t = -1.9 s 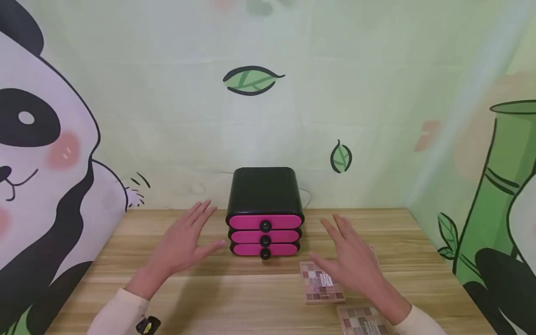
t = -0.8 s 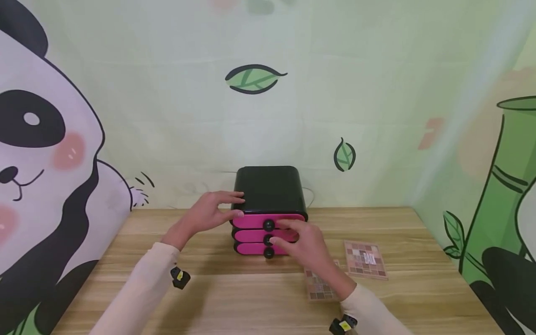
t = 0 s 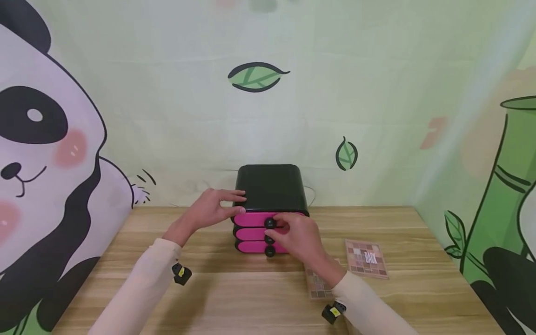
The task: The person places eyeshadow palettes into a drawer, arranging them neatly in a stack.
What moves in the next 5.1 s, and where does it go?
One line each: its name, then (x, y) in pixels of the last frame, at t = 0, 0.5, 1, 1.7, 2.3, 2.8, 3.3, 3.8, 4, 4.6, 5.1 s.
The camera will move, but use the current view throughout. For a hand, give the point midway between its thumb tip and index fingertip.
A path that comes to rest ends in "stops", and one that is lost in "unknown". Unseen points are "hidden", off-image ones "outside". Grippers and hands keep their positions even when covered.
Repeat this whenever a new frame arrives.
pink drawer with black knob: (270, 220) (270, 220) (269, 227) (271, 235) (270, 243) (271, 249) stops
right hand: (266, 222) (267, 221) (267, 230) (267, 249) (268, 268) (268, 282) (271, 283) (315, 256) (337, 245) (358, 242) (358, 246)

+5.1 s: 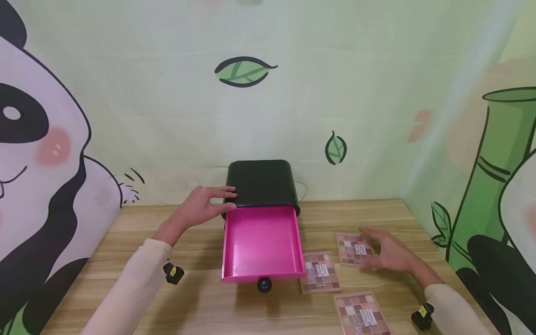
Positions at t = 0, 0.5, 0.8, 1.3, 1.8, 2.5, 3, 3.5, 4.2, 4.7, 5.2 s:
square eyeshadow palette: (357, 250) (357, 250) (358, 250) (356, 245) (348, 225) (321, 217) (286, 225) (263, 233) (254, 243) (252, 244) (255, 251)
right hand: (349, 240) (351, 244) (352, 245) (354, 238) (348, 222) (325, 214) (292, 220) (270, 227) (259, 235) (258, 237) (266, 229)

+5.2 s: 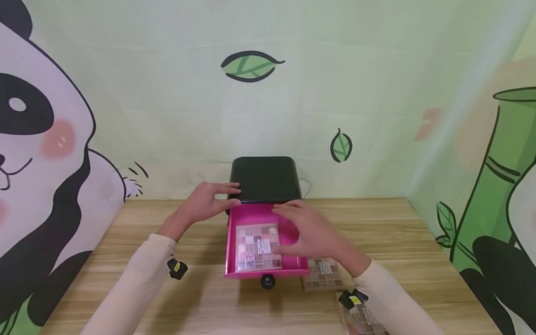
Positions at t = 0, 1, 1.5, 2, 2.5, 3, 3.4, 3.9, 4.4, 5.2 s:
square eyeshadow palette: (362, 318) (362, 318) (362, 318) (362, 318) (367, 316) (369, 316) (370, 303) (360, 264) (340, 235) (287, 222)
right hand: (270, 226) (338, 253) (356, 284) (357, 295) (357, 298) (358, 298) (361, 288) (358, 256) (341, 230) (292, 218)

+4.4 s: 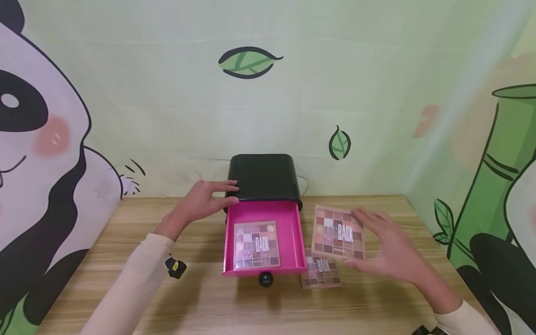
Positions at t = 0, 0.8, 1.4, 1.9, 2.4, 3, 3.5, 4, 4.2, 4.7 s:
square eyeshadow palette: (338, 233) (285, 220) (263, 230) (257, 237) (256, 239) (255, 247) stops
right hand: (340, 228) (290, 216) (269, 223) (263, 228) (260, 230) (266, 224) (295, 223) (315, 242) (317, 248) (318, 258)

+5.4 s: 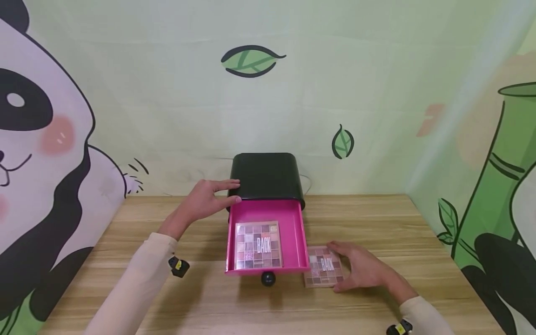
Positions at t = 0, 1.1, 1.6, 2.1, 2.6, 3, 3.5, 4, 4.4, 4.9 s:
square eyeshadow palette: (323, 266) (342, 236) (320, 228) (287, 226) (265, 234) (260, 237) (257, 244) stops
right hand: (322, 257) (341, 231) (322, 223) (291, 222) (271, 228) (264, 232) (264, 232) (275, 240) (278, 267) (272, 280)

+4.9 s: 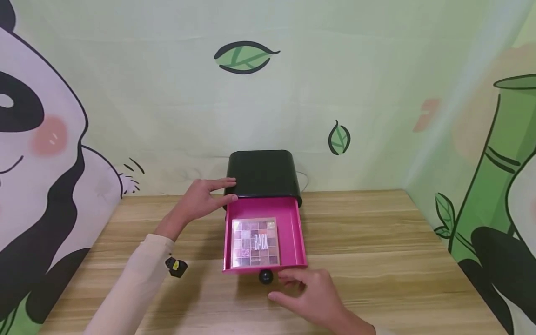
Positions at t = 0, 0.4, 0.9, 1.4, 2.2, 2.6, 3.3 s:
pink drawer with black knob: (265, 235) (265, 235) (265, 235) (264, 234) (264, 224) (263, 218) (263, 209)
right hand: (269, 278) (265, 278) (262, 276) (262, 272) (260, 246) (259, 232) (258, 214)

